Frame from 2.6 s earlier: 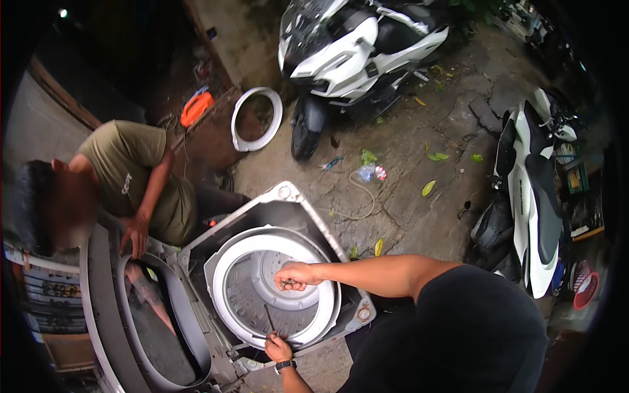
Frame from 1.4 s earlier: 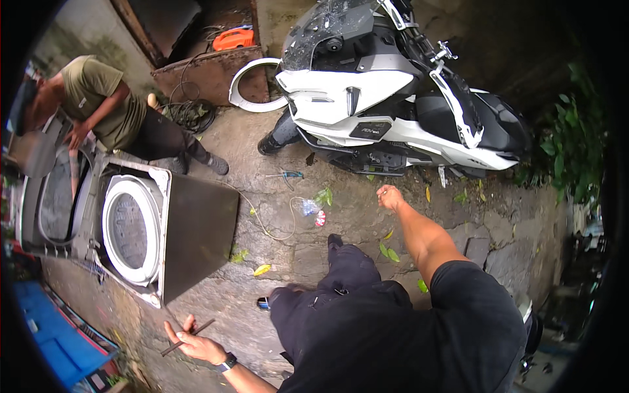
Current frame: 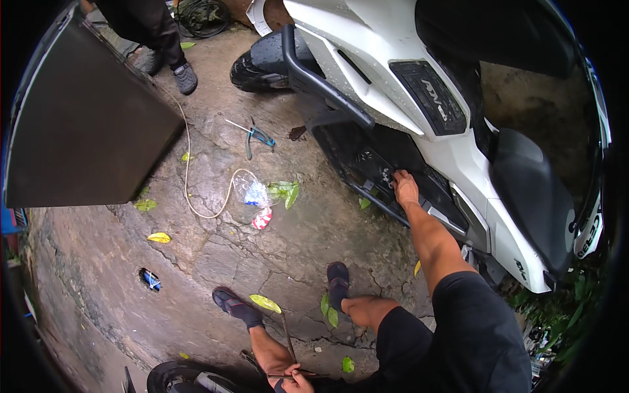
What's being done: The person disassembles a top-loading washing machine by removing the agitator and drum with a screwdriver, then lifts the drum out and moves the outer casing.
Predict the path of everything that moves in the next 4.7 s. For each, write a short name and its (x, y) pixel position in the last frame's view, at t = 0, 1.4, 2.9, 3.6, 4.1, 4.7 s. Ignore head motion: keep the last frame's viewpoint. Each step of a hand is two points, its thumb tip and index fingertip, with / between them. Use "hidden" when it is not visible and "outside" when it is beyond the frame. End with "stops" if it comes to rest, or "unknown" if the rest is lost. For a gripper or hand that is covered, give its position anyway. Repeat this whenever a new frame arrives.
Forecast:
metal T-handle socket wrench: (289, 349) (92, 345) (23, 164) hidden hidden (15, 175)
washing machine drum with white rim: (32, 93) (32, 93) (57, 99) (47, 103) (48, 107) (43, 103)
left hand: (295, 371)/(300, 366) (93, 339)/(98, 335) (26, 161)/(24, 171) (23, 168)/(21, 173) (23, 169)/(21, 173) (14, 174)/(17, 183)
right hand: (395, 183)/(393, 174) (182, 290)/(194, 275) (39, 144)/(56, 142) (29, 147)/(47, 150) (30, 155)/(47, 160) (28, 146)/(41, 149)

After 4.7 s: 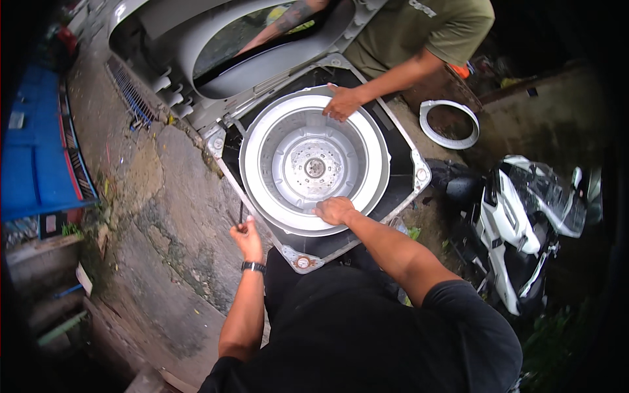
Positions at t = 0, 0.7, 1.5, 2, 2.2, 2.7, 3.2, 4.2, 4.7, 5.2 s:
metal T-handle socket wrench: (240, 215) (317, 191) (352, 173) (371, 191) (387, 203) (392, 247) (384, 246) hidden hidden hidden
washing machine drum with white rim: (313, 163) (329, 164) (319, 164) (323, 164) (325, 167) (319, 164) (320, 166) (321, 162) (332, 162) (335, 161)
left hand: (249, 218)/(242, 223) (321, 251)/(326, 235) (333, 241)/(320, 215) (336, 241)/(323, 214) (330, 242)/(322, 212) (307, 239)/(301, 213) (314, 245)/(303, 219) (259, 128)/(255, 137) (269, 130)/(269, 137) (268, 134)/(271, 141)
right hand: (315, 211)/(324, 212) (322, 226)/(324, 200) (363, 214)/(357, 199) (375, 233)/(374, 221) (394, 249)/(393, 237) (388, 254)/(391, 248) (383, 249)/(388, 245) (272, 213)/(295, 212) (287, 215)/(309, 219) (290, 214)/(310, 217)

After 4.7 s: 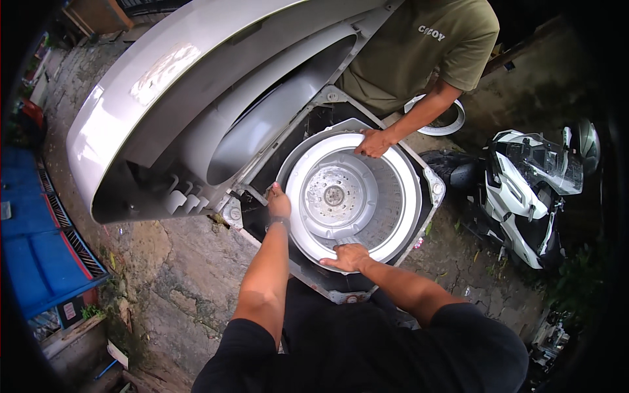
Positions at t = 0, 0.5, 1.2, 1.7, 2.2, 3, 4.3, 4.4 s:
left hand: (274, 181)/(274, 185) (275, 185)/(277, 189) (274, 186)/(277, 190) (276, 186)/(279, 190) (277, 184)/(278, 189) (272, 185)/(276, 188) (283, 191)/(268, 180) (282, 193)/(267, 181)
right hand: (321, 262)/(339, 255) (323, 260)/(339, 253) (316, 258)/(333, 255) (314, 256)/(333, 255) (315, 248)/(333, 253) (299, 237)/(317, 243) (391, 184)/(411, 174) (388, 185)/(405, 178)

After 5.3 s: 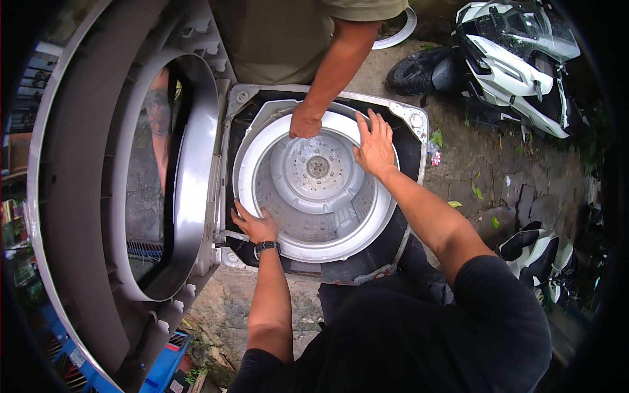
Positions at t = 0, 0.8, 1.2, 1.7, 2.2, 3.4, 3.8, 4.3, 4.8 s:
teal-handled pliers: hidden (416, 117) (416, 117) (416, 117) (412, 117) (345, 308) (294, 269) (277, 188) (295, 175)
left hand: (262, 210)/(234, 202) (256, 204)/(227, 195) (364, 252)/(348, 233) (384, 258)/(371, 254) (373, 272)/(362, 269) (353, 224)/(362, 214) (292, 201)/(306, 193) (300, 238)/(279, 240) (308, 245)/(280, 249)
right hand: (358, 148)/(361, 114) (406, 244)/(410, 228) (442, 199)/(447, 189) (423, 137)/(425, 133) (411, 119)/(413, 117) (401, 247)/(401, 233) (368, 258)/(303, 213) (278, 184)/(272, 167) (297, 170)/(296, 155)

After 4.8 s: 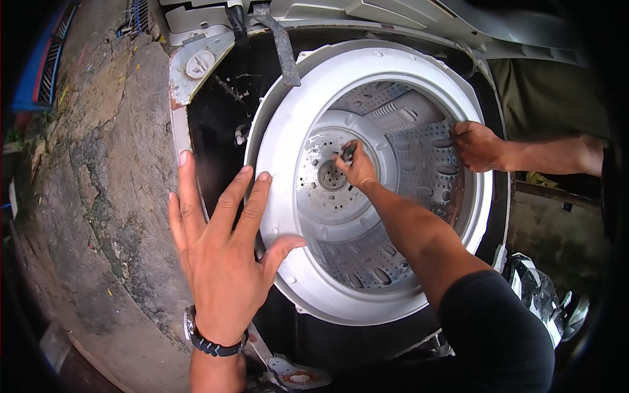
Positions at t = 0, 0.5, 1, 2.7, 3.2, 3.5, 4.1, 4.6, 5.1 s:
teal-handled pliers: (347, 155) (347, 152) (348, 144) (330, 154) (332, 146) (336, 162) (366, 143) (366, 165) (370, 158)
left hand: (304, 243)/(259, 183) (303, 244)/(261, 184) (298, 247)/(254, 188) (291, 245)/(258, 184) (294, 247)/(255, 185) (299, 246)/(260, 185) (296, 248)/(257, 187) (299, 246)/(260, 182) (293, 244)/(255, 182)
right hand: (335, 156)/(352, 147) (335, 156)/(350, 145) (337, 147)/(353, 137) (323, 164)/(333, 149) (325, 153)/(335, 141) (331, 161)/(339, 150) (362, 141)/(374, 135) (360, 157)/(371, 151) (371, 149)/(385, 145)

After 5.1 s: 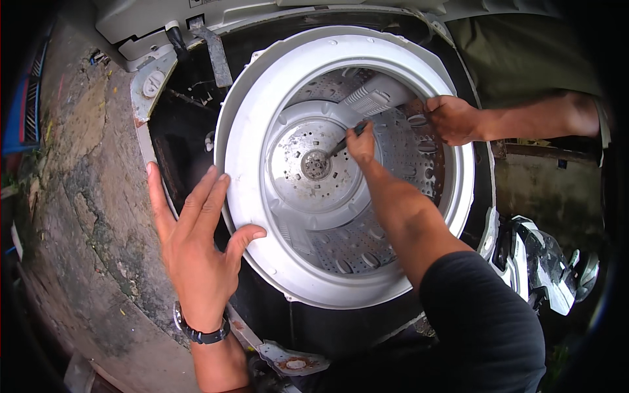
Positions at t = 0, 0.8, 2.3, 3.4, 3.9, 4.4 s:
teal-handled pliers: (347, 140) (356, 139) (312, 131) (324, 123) (325, 141) (319, 120)
left hand: (264, 232)/(219, 178) (263, 229)/(220, 183) (264, 234)/(221, 182) (299, 190)/(250, 122) (259, 158)/(242, 93) (253, 155)/(242, 97)
right hand: (349, 131)/(362, 125) (359, 133)/(371, 129) (309, 131)/(316, 123) (318, 122)/(328, 115) (321, 136)/(331, 129) (313, 126)/(321, 117)

